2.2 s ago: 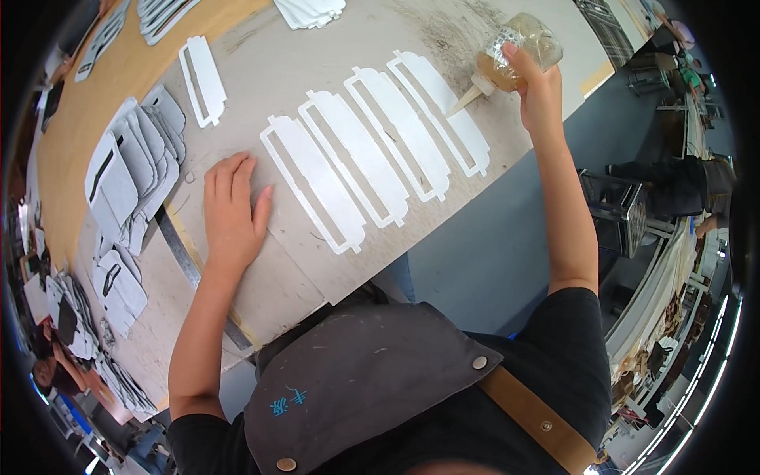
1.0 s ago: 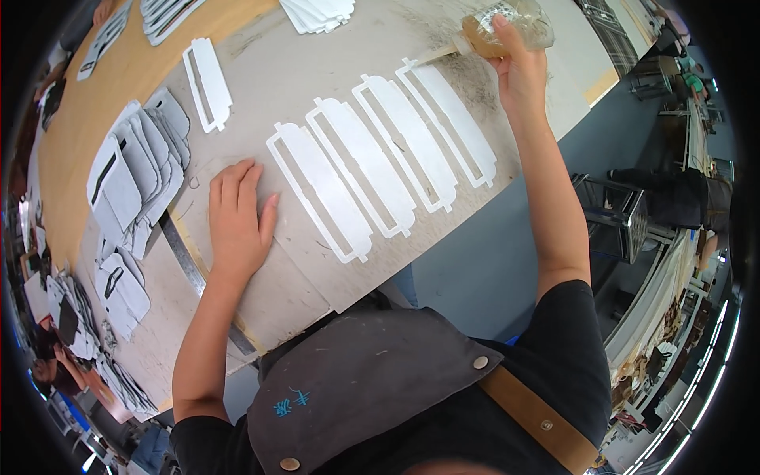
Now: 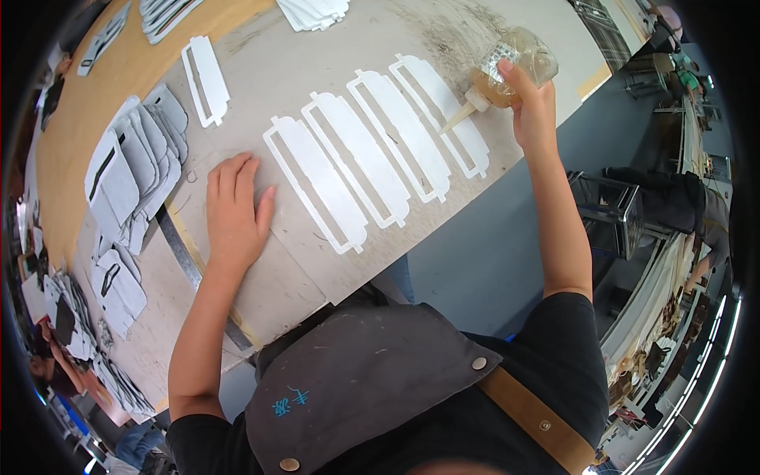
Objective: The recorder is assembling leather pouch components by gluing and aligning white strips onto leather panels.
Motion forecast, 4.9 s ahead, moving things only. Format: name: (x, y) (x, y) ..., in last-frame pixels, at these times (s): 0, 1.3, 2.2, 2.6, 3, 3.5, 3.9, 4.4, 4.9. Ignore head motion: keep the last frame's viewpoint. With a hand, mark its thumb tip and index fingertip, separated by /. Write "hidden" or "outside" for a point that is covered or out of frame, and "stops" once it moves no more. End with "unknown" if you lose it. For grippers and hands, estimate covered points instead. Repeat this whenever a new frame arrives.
clear glue squeeze bottle: (511, 70) (501, 21) (551, 89) (512, 48) (491, 46) stops
grey leather panel with zipper: (116, 291) (116, 291) (116, 291) (116, 291) (116, 291) (115, 293) (208, 304) (223, 297) (231, 290)
left hand: (267, 191)/(256, 160) (266, 193)/(254, 161) (262, 183)/(252, 149) (269, 180)/(250, 149) (205, 237)/(189, 229) (144, 287)/(141, 288) (207, 293)/(189, 282) (197, 282)/(184, 282) (202, 293)/(195, 278)
right hand: (504, 62)/(504, 46) (493, 16)/(496, 8) (543, 78)/(543, 62) (510, 28)/(518, 32) (487, 38)/(492, 22) (228, 223)/(228, 216) (225, 225)/(228, 217) (244, 256)/(217, 228) (255, 288)/(232, 248)

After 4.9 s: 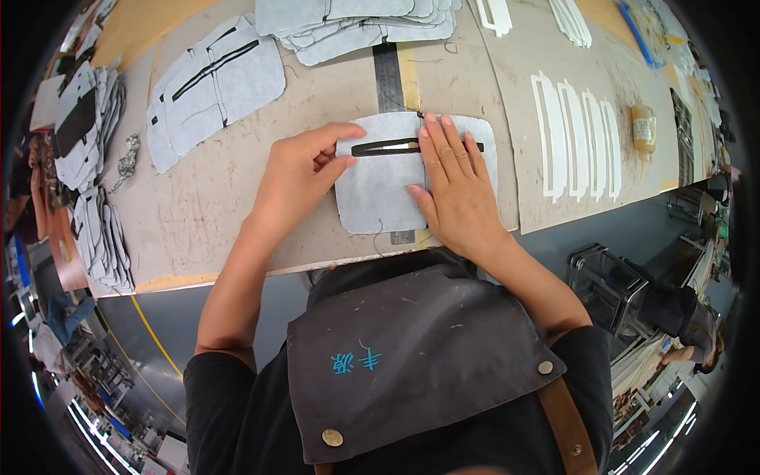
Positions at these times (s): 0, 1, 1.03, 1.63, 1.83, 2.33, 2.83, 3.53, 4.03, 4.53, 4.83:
white slotted strip: (551, 135) (551, 135) (551, 135) (551, 135) (551, 135) (551, 135) (551, 135) (540, 131) (540, 127) (549, 113) (520, 131)
left hand: (348, 159)/(349, 139) (333, 163)/(337, 156) (332, 163)/(336, 156) (408, 193)/(403, 132) (394, 204)/(381, 136) (418, 202)/(409, 133) (396, 208)/(378, 128) (529, 203)/(544, 179) (529, 202)/(545, 179) (532, 144)/(539, 142) (481, 126)/(481, 117)
right hand: (414, 187)/(426, 135) (425, 189)/(418, 152) (425, 189)/(418, 152) (407, 202)/(411, 146) (401, 205)/(411, 145) (421, 184)/(436, 133) (466, 180)/(499, 133) (564, 211)/(543, 195) (565, 205)/(545, 185) (561, 200)/(554, 180) (561, 142)/(571, 114)

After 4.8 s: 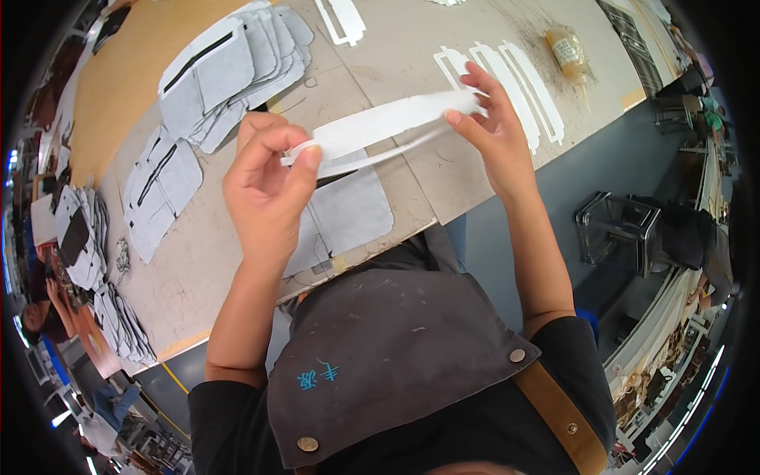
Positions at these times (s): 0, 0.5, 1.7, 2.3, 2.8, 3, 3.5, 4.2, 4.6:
white slotted strip: (382, 128) (310, 174) (308, 180) (307, 180) (305, 182) stops
left hand: (320, 152)/(311, 145) (246, 195)/(250, 198) (259, 202)/(252, 205) (258, 204)/(249, 209) (257, 206)/(248, 210) (256, 206)/(248, 210) (257, 207)/(249, 211) (256, 234)/(253, 221) (266, 249)/(261, 229)
right hand: (448, 112)/(457, 77) (382, 143)/(386, 144) (370, 144)/(380, 146) (375, 141)/(387, 142) (376, 145)/(386, 144) (378, 145)/(386, 142) (385, 150)/(382, 143) (408, 184)/(388, 159) (411, 179)/(392, 159)

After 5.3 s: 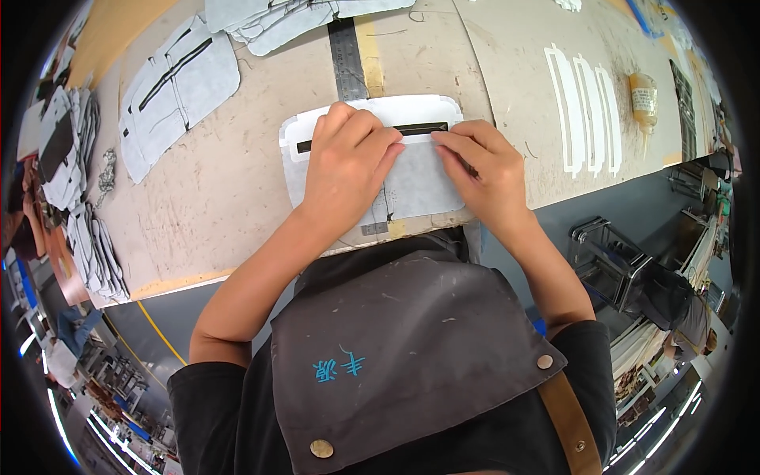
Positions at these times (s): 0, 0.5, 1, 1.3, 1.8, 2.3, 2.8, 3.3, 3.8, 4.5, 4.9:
left hand: (395, 151)/(395, 141) (361, 154)/(359, 144) (321, 161)/(319, 154) (324, 164)/(322, 153) (355, 207)/(356, 156) (304, 170)/(294, 131) (376, 131)/(373, 103) (370, 123)/(371, 110) (378, 108)/(361, 108) (383, 96)/(356, 96) (380, 95)/(355, 95)
right hand: (445, 150)/(442, 138) (434, 140)/(432, 133) (404, 152)/(402, 144) (411, 179)/(390, 152) (457, 173)/(449, 130) (466, 169)/(459, 117) (404, 137)/(391, 94) (396, 136)/(384, 105) (436, 157)/(430, 134) (427, 161)/(422, 136) (428, 161)/(421, 134)

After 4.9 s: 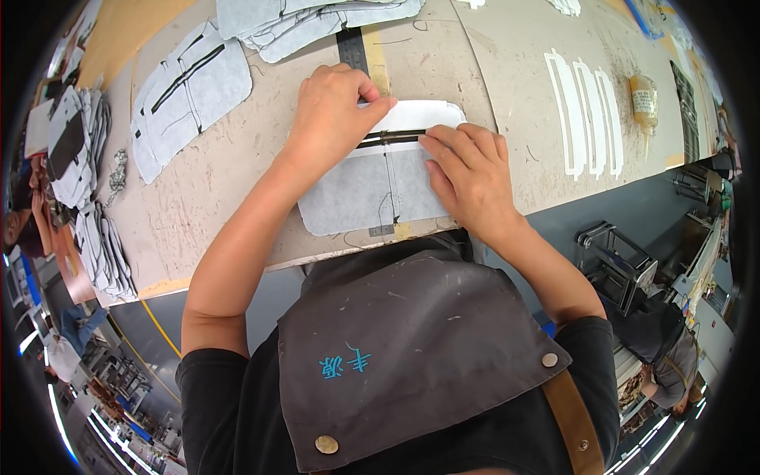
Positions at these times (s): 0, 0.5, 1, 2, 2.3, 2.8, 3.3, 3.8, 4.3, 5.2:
grey leather panel with zipper: (382, 167) (384, 167) (383, 166) (384, 166) (384, 166) (384, 166) (384, 166) (384, 166) (394, 167) (396, 178)
left hand: (387, 102)/(363, 101) (384, 107)/(365, 103) (380, 105)/(368, 101) (305, 137)/(309, 127) (372, 152)/(380, 121) (370, 142)/(369, 112) (351, 182)/(333, 121) (346, 181)/(329, 121) (405, 118)/(404, 93) (440, 115)/(429, 121)
right hand: (434, 166)/(427, 140) (416, 162)/(403, 140) (418, 161)/(403, 139) (413, 158)/(395, 134) (407, 157)/(397, 123) (406, 152)/(398, 122) (421, 171)/(422, 109) (446, 158)/(448, 104) (465, 129)/(475, 79) (460, 138)/(458, 107)

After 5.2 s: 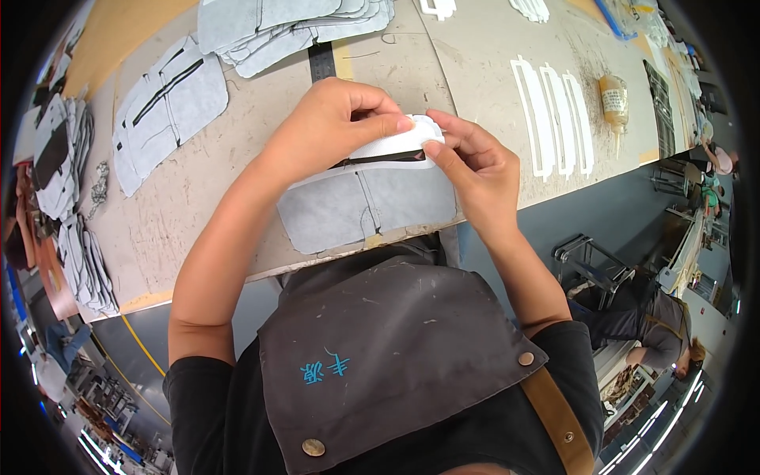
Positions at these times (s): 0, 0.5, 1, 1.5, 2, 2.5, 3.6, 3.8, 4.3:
grey leather panel with zipper: (366, 188) (372, 178) (385, 165) (377, 166) (351, 152) (351, 152) (288, 22) outside outside
white slotted strip: (362, 146) (366, 139) (383, 130) (376, 132) (348, 116) (348, 116) outside outside outside
grey leather panel with zipper: (172, 116) (172, 116) (172, 116) (172, 116) (172, 116) (172, 116) (160, 117) (174, 108) (252, 175)
left hand: (407, 125)/(397, 131) (375, 120)/(343, 139) (307, 140)/(307, 136) (292, 156)/(299, 122) (271, 139)/(259, 102) (347, 145)/(331, 93) (208, 117)/(207, 111) (229, 123)/(225, 118) (318, 192)/(318, 180)
right hand: (427, 147)/(425, 116) (440, 133)/(438, 108) (463, 117)/(460, 103) (462, 118)/(457, 106) (444, 110)/(441, 81) (357, 150)/(353, 97) outside outside (339, 108)/(333, 106)

